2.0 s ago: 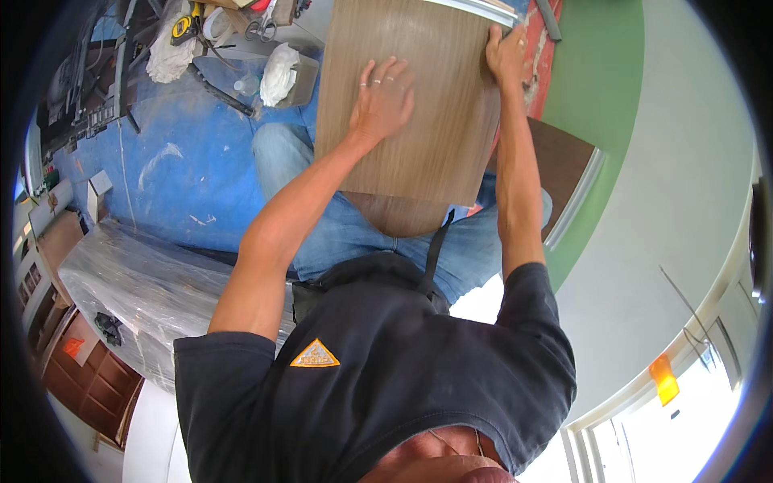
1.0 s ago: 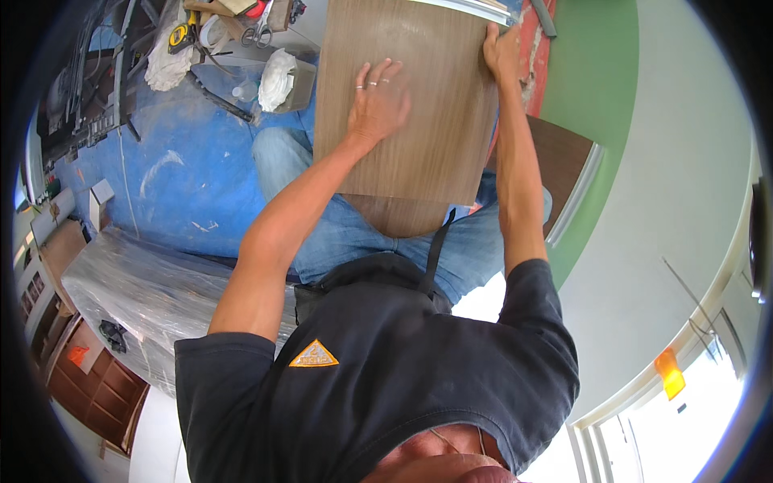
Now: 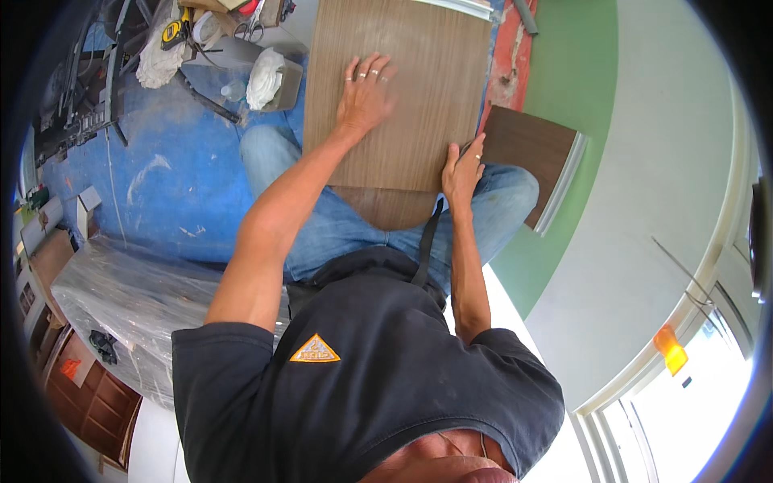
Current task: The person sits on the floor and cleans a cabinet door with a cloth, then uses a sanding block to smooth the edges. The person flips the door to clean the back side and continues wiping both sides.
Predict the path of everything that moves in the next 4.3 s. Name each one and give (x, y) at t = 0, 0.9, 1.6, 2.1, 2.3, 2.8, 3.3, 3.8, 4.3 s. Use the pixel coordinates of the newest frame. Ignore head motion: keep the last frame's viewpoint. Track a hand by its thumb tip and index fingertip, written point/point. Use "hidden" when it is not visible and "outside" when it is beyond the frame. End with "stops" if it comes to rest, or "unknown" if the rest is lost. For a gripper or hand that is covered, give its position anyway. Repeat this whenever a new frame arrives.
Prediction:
white cleaning cloth: (265, 78) (265, 78) (265, 78) (265, 78) (268, 73) (256, 70) (337, 109) (450, 172) (465, 51)
dark grey sandpaper piece: (466, 150) (477, 171) (317, 53) hidden hidden hidden hidden hidden hidden
left hand: (393, 84)/(393, 67) (396, 81)/(395, 67) (302, 57)/(304, 48) (210, 41)/(205, 39) (271, 78)/(260, 74) (253, 82)/(242, 79) (347, 160)/(346, 139) (387, 71)/(385, 54) (380, 73)/(381, 55)
right hand: (455, 135)/(485, 127) (483, 174)/(501, 159) (335, 40)/(330, 36) (451, 115)/(454, 103) (484, 167)/(494, 150) (419, 144)/(436, 121) (366, 103)/(335, 102) (432, 164)/(452, 136) (460, 23)/(491, 16)

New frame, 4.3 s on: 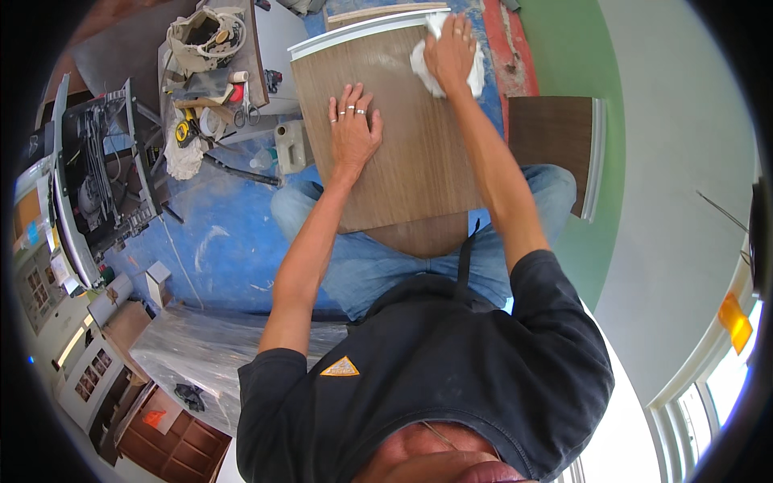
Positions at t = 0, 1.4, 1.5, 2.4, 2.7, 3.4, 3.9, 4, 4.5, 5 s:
white cleaning cloth: (447, 60) (467, 170) (470, 189) (424, 109) (432, 78) (420, 93) (367, 71) (389, 62) (365, 66) (368, 126)
left hand: (375, 113)/(369, 96) (377, 113)/(370, 95) (377, 112)/(370, 95) (380, 107)/(376, 94) (325, 128)/(319, 118) (328, 124)/(340, 124) (325, 123)/(337, 125) (325, 125)/(337, 126) (320, 125)/(335, 125) (310, 126)/(332, 125)
right hand: (429, 35)/(454, 15) (466, 135)/(486, 111) (472, 158)/(491, 135) (400, 104)/(401, 74) (400, 68)/(406, 39) (401, 79)/(400, 49) (343, 66)/(343, 40) (365, 53)/(366, 29) (340, 64)/(339, 39) (352, 135)/(332, 115)

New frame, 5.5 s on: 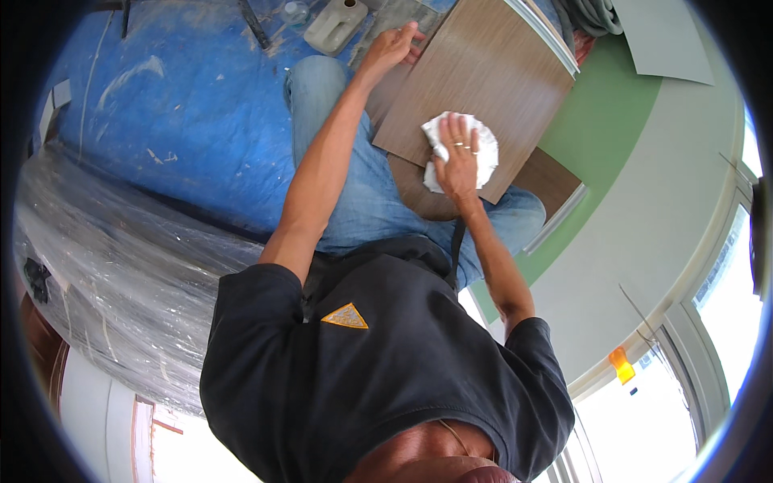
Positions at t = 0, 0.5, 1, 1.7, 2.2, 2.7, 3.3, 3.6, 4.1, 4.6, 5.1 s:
white cleaning cloth: (460, 152) (464, 89) (439, 115) (446, 104) (436, 121) (484, 142) (489, 142) (488, 143) (488, 142) (450, 144) (515, 185)
left hand: (415, 25)/(423, 39) (415, 26)/(419, 39) (418, 29)/(420, 40) (418, 29)/(419, 38) (413, 28)/(415, 39) (397, 66)/(401, 58) (397, 93)/(399, 86) (400, 83)/(395, 73) (396, 80)/(391, 66) (398, 86)/(387, 81) (401, 89)/(395, 77)
right hand: (431, 155)/(438, 120) (436, 80)/(440, 58) (420, 93)/(416, 75) (417, 90)/(417, 76) (413, 97)/(408, 81) (460, 111)/(465, 104) (466, 107)/(475, 102) (466, 108)/(474, 101) (464, 106)/(474, 101) (417, 134)/(419, 112) (515, 149)/(519, 145)

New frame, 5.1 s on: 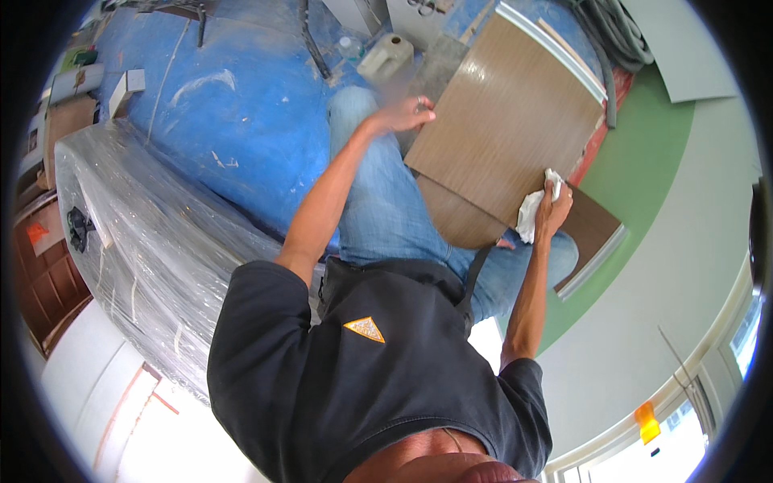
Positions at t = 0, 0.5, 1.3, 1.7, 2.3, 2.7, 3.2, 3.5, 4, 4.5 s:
wood-grain cabinet door with aluminium handle strip: (507, 124) (507, 124) (509, 120) (508, 120) (516, 117) (539, 113) (523, 127) (514, 124) (504, 133) (508, 131)
white cleaning cloth: (537, 208) (458, 114) outside stops
left hand: (435, 117)/(433, 108) (436, 90)/(439, 81) (469, 47)/(461, 44) (467, 42)/(461, 44) (465, 27)/(461, 35) (460, 44)/(460, 51) (449, 155)/(445, 155) (446, 156)/(443, 157) (455, 160)/(445, 159) (462, 165)/(452, 154)
right hand: (547, 182)/(552, 178) (502, 95)/(500, 82) (552, 195)/(559, 192) (545, 189)/(549, 190) (558, 184)/(555, 183) (616, 159)/(611, 158) (598, 102)/(595, 105) (579, 92)/(580, 94) (579, 91)/(583, 95) (593, 111)/(593, 109)

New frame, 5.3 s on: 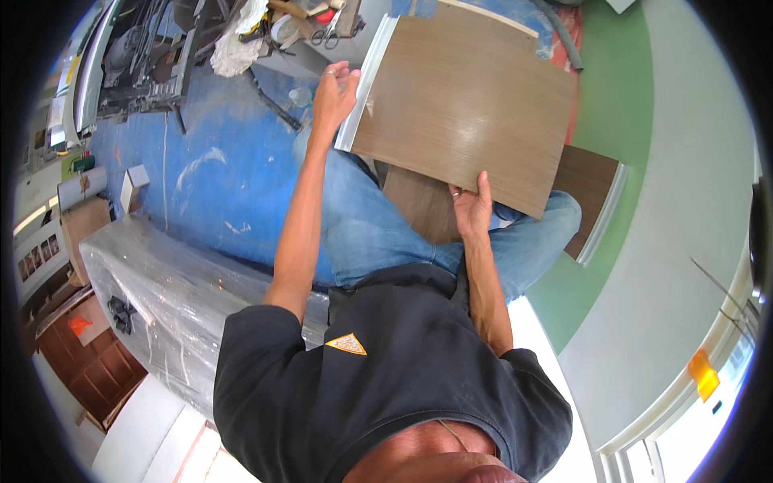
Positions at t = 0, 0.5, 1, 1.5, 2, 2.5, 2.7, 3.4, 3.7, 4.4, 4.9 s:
left hand: (356, 73)/(350, 69) (350, 68)/(350, 76) (409, 182)/(394, 170) (431, 197)/(413, 179) (443, 200)/(429, 187) (430, 199)/(429, 205) (430, 201)/(428, 206) (439, 209)/(443, 217) (387, 112)/(394, 118) (307, 5)/(314, 6) outside
right hand: (483, 173)/(478, 160) (501, 176)/(498, 160) (560, 115)/(545, 102) (536, 94)/(520, 90) (535, 94)/(524, 97) (541, 114)/(544, 114) (536, 140)/(537, 135) (543, 132)/(541, 131) (539, 148)/(537, 145) (536, 169)/(530, 159) (527, 169)/(523, 162)

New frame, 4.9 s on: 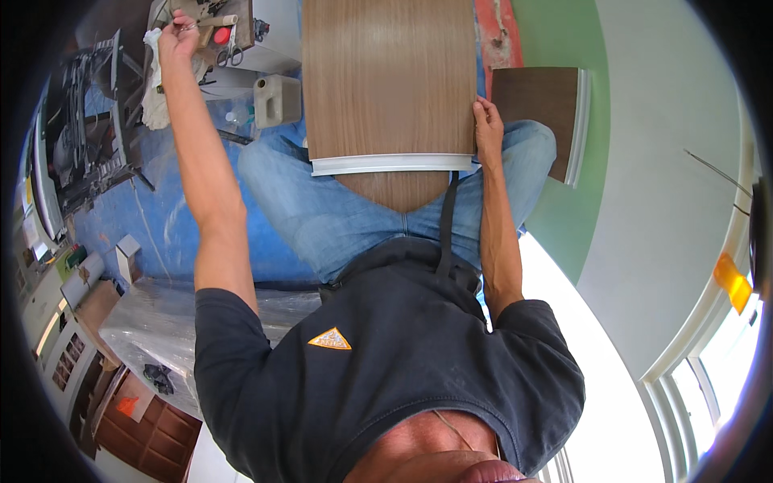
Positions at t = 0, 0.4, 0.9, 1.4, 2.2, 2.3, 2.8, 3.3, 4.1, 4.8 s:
flat steel blade with tape-wrapped handle: (176, 19) (233, 32) (256, 27) (508, 126) (485, 170) stops
left hand: (174, 21)/(176, 15) (231, 43)/(238, 36) (271, 46)/(277, 44) (471, 152)/(472, 144) (441, 146)/(465, 136) (440, 148)/(465, 138) (443, 145)/(466, 133) (445, 147)/(467, 134) (439, 148)/(468, 132) (436, 148)/(467, 131)
right hand: (479, 104)/(473, 98) (489, 103)/(488, 96) (489, 96)/(498, 87) (511, 103)/(501, 100) (478, 144)/(471, 141) (475, 143)/(468, 141) (476, 136)/(468, 135) (479, 136)/(470, 135) (474, 128)/(466, 133) (474, 126)/(466, 133)

